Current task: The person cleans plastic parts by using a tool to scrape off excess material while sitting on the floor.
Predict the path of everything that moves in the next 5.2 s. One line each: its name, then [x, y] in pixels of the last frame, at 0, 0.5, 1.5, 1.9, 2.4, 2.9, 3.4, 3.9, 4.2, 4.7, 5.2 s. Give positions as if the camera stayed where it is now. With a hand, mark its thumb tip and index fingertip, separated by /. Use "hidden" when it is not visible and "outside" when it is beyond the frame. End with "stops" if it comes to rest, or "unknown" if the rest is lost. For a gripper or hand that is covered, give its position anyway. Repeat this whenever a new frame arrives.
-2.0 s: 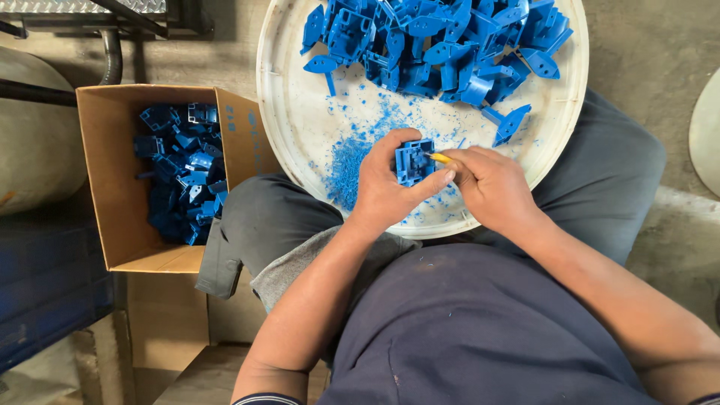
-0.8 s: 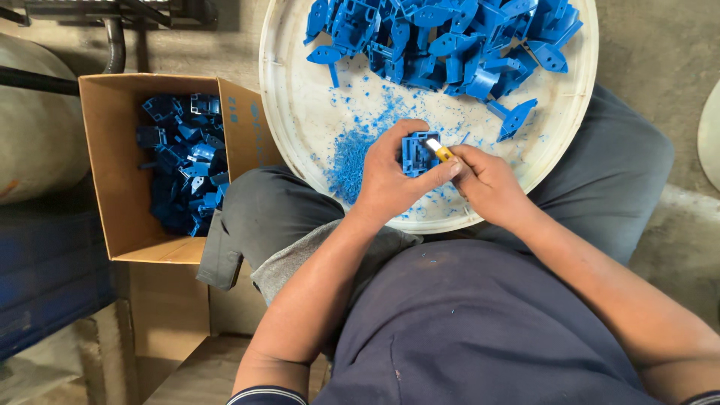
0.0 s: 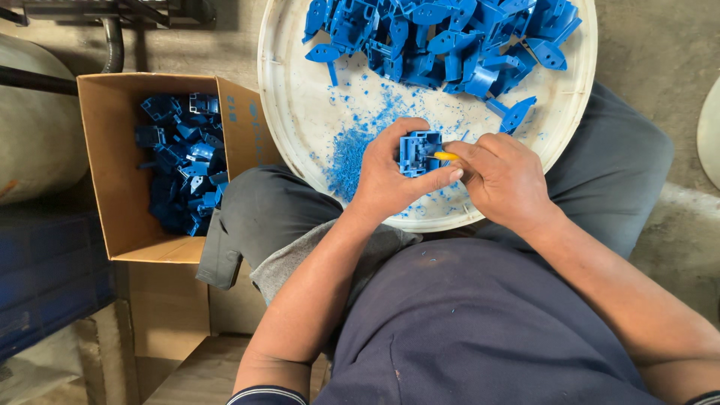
yellow utility knife: [446, 156] [445, 155] [448, 160] [447, 167] [442, 160] [445, 161] [462, 160] [479, 143] [475, 135] [475, 135] [535, 155]
blue plastic part: [420, 154] [419, 154] [419, 157] [420, 159] [418, 155] [422, 160] [418, 156] [408, 148] [443, 144] [442, 146] [501, 165]
left hand: [455, 173]/[430, 135] [455, 172]/[431, 137] [442, 182]/[432, 136] [444, 188]/[438, 142] [449, 176]/[433, 138] [451, 188]/[436, 138] [447, 190]/[430, 131] [413, 173]/[400, 126] [450, 176]/[437, 130] [460, 176]/[453, 153] [483, 163]/[483, 157]
right hand: [460, 167]/[448, 149] [462, 167]/[447, 145] [454, 169]/[452, 155] [448, 178]/[449, 160] [454, 170]/[446, 153] [454, 167]/[454, 163] [471, 163]/[463, 161] [462, 161]/[458, 143] [458, 150]/[458, 153] [463, 147]/[459, 151] [510, 165]/[510, 170]

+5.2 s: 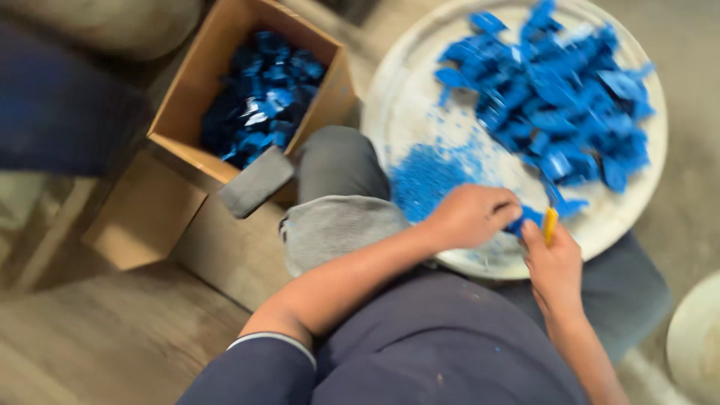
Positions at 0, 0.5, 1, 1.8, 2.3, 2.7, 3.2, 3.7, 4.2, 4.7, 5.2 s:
yellow utility knife: [550, 224] [559, 217] [552, 175] [543, 180] [538, 184] [524, 196] [542, 203] [585, 174] [526, 204] [515, 212] [522, 187]
blue plastic part: [524, 222] [543, 186] [512, 181] [503, 183] [501, 184] [500, 180] [474, 174] hidden hidden hidden hidden
blue plastic part: [564, 204] [564, 204] [564, 204] [564, 204] [564, 204] [564, 204] [564, 204] [590, 176] [520, 199] [489, 168] [485, 182]
left hand: [517, 213]/[516, 209] [527, 223]/[512, 163] [502, 189]/[505, 152] [493, 195]/[508, 161] [491, 195]/[508, 162] [492, 191]/[507, 158] [475, 182]/[477, 148] [317, 109]/[259, 63] [514, 220]/[517, 182] [479, 162]/[482, 145] [474, 155]/[488, 151]
right hand: [527, 225]/[524, 229] [566, 197]/[548, 196] [555, 177]/[537, 165] [544, 182]/[545, 176] [541, 185]/[539, 181] [527, 198]/[527, 194] [525, 204]/[532, 190] [573, 188]/[588, 154] [510, 203]/[507, 197] [522, 191]/[507, 182] [507, 191]/[511, 176]

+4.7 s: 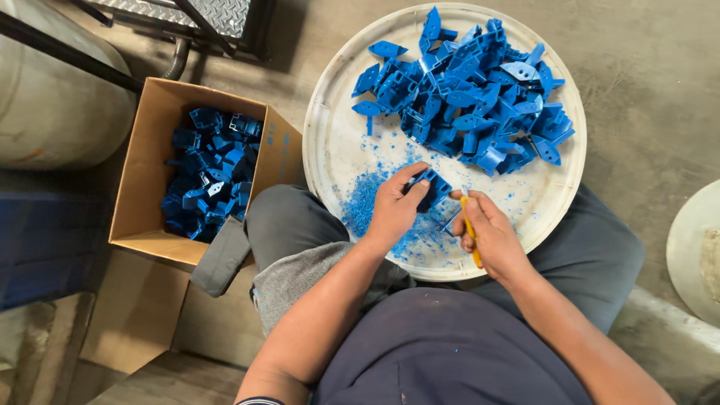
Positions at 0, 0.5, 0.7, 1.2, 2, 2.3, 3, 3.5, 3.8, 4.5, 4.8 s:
yellow utility knife: [468, 223] [462, 200] [451, 203] [448, 207] [446, 223] [444, 231] [471, 206] [472, 206] [474, 204] stops
blue plastic part: [429, 189] [425, 204] [429, 211] [431, 213] [430, 214] [429, 212] [436, 205] stops
left hand: [428, 184]/[429, 168] [419, 179]/[432, 173] [421, 171]/[429, 170] [427, 176]/[431, 173] [427, 179]/[431, 173] [428, 177]/[428, 171] [422, 178]/[430, 191] [421, 177]/[431, 186] stops
right hand: [469, 203]/[456, 196] [449, 206]/[452, 192] [419, 237]/[440, 198] [414, 240]/[444, 207] [416, 240]/[449, 226] [417, 236]/[450, 234] [460, 202]/[459, 208] [460, 201]/[460, 206] [462, 199]/[460, 204] [462, 198]/[465, 204] [461, 199]/[462, 198]

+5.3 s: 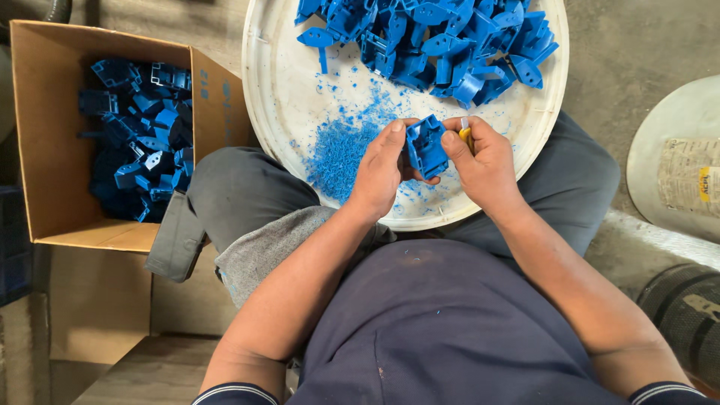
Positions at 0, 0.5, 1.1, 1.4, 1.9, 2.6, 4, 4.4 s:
yellow utility knife: [465, 134] [476, 134] [483, 154] [462, 154] [458, 165] [460, 165] [487, 148] [489, 140]
blue plastic part: [428, 147] [443, 158] [436, 154] [440, 159] [439, 159] [438, 158] [440, 166] [442, 154]
left hand: [394, 123]/[425, 126] [453, 184]/[436, 126] [454, 181]/[433, 133] [459, 190]/[437, 140] [461, 190]/[440, 143] [459, 191]/[438, 141] [421, 156]/[463, 169] [405, 138]/[456, 183]
right hand: [444, 136]/[442, 130] [453, 139]/[453, 135] [479, 163]/[476, 140] [471, 164]/[466, 149] [474, 178]/[465, 162] [467, 176]/[464, 161] [468, 154]/[464, 142] [476, 140]/[465, 137]

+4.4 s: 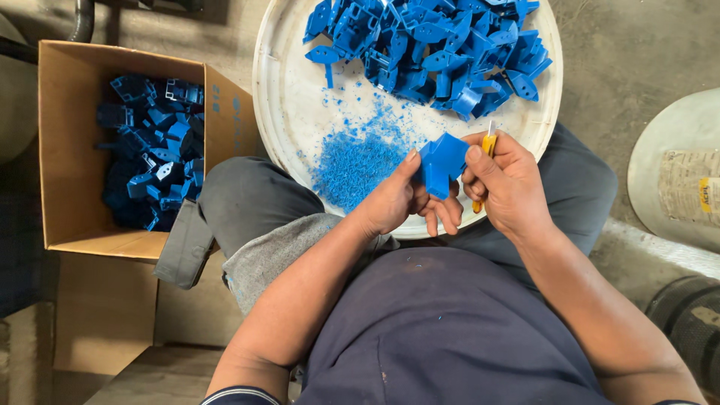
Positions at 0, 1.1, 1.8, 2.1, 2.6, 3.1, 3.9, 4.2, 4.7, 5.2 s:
yellow utility knife: [487, 150] [475, 160] [478, 154] [473, 152] [474, 158] [475, 159] [478, 157] [476, 159] [474, 162] [481, 158]
blue plastic part: [442, 163] [432, 151] [428, 143] [431, 146] [432, 148] [432, 148] [433, 148] [433, 148] [432, 141] [437, 148]
left hand: [407, 149]/[456, 191] [413, 142]/[433, 185] [429, 151]/[426, 188] [435, 160]/[425, 188] [437, 162]/[424, 187] [437, 162]/[422, 187] [438, 162]/[421, 190] [438, 163]/[421, 191] [436, 161]/[423, 190] [441, 168]/[429, 192]
right hand: [474, 150]/[465, 147] [452, 166]/[450, 159] [444, 166]/[469, 157] [440, 164]/[481, 166] [442, 164]/[480, 170] [443, 164]/[480, 170] [444, 161]/[482, 170] [444, 162]/[481, 171] [447, 164]/[476, 175] [446, 166]/[484, 169]

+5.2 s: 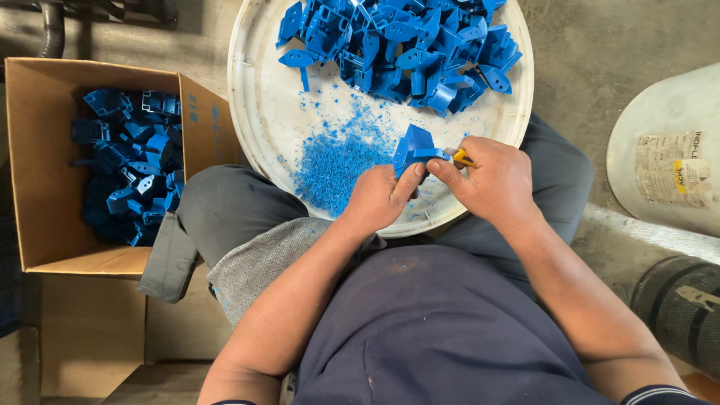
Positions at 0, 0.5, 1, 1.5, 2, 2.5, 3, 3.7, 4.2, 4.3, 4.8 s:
yellow utility knife: [460, 158] [462, 160] [494, 149] [422, 148] [456, 165] [471, 164] [481, 178] [482, 176] [431, 140] [419, 140] [392, 142]
blue plastic part: [417, 150] [419, 151] [410, 124] hidden hidden hidden hidden hidden hidden hidden hidden
blue plastic part: [326, 32] [326, 32] [326, 32] [326, 32] [326, 32] [326, 32] [326, 11] [317, 17] [378, 125] [374, 139] [375, 156]
left hand: [422, 169]/[412, 193] [425, 171]/[414, 192] [415, 151]/[419, 174] [282, 151]/[275, 130] [339, 134]/[319, 113] [417, 108]/[405, 92] [346, 40]/outside [336, 39]/[295, 13] [387, 138]/[380, 109] [371, 113]/[374, 110] [368, 119]/[367, 107]
right hand: [426, 167]/[464, 168] [431, 165]/[464, 171] [473, 152]/[481, 157] [407, 157]/[420, 155] [442, 158]/[430, 142] [460, 147]/[444, 136] [470, 161]/[454, 153] [470, 158]/[454, 152] [436, 148]/[423, 134] [423, 146]/[412, 131] [398, 144]/[395, 139]

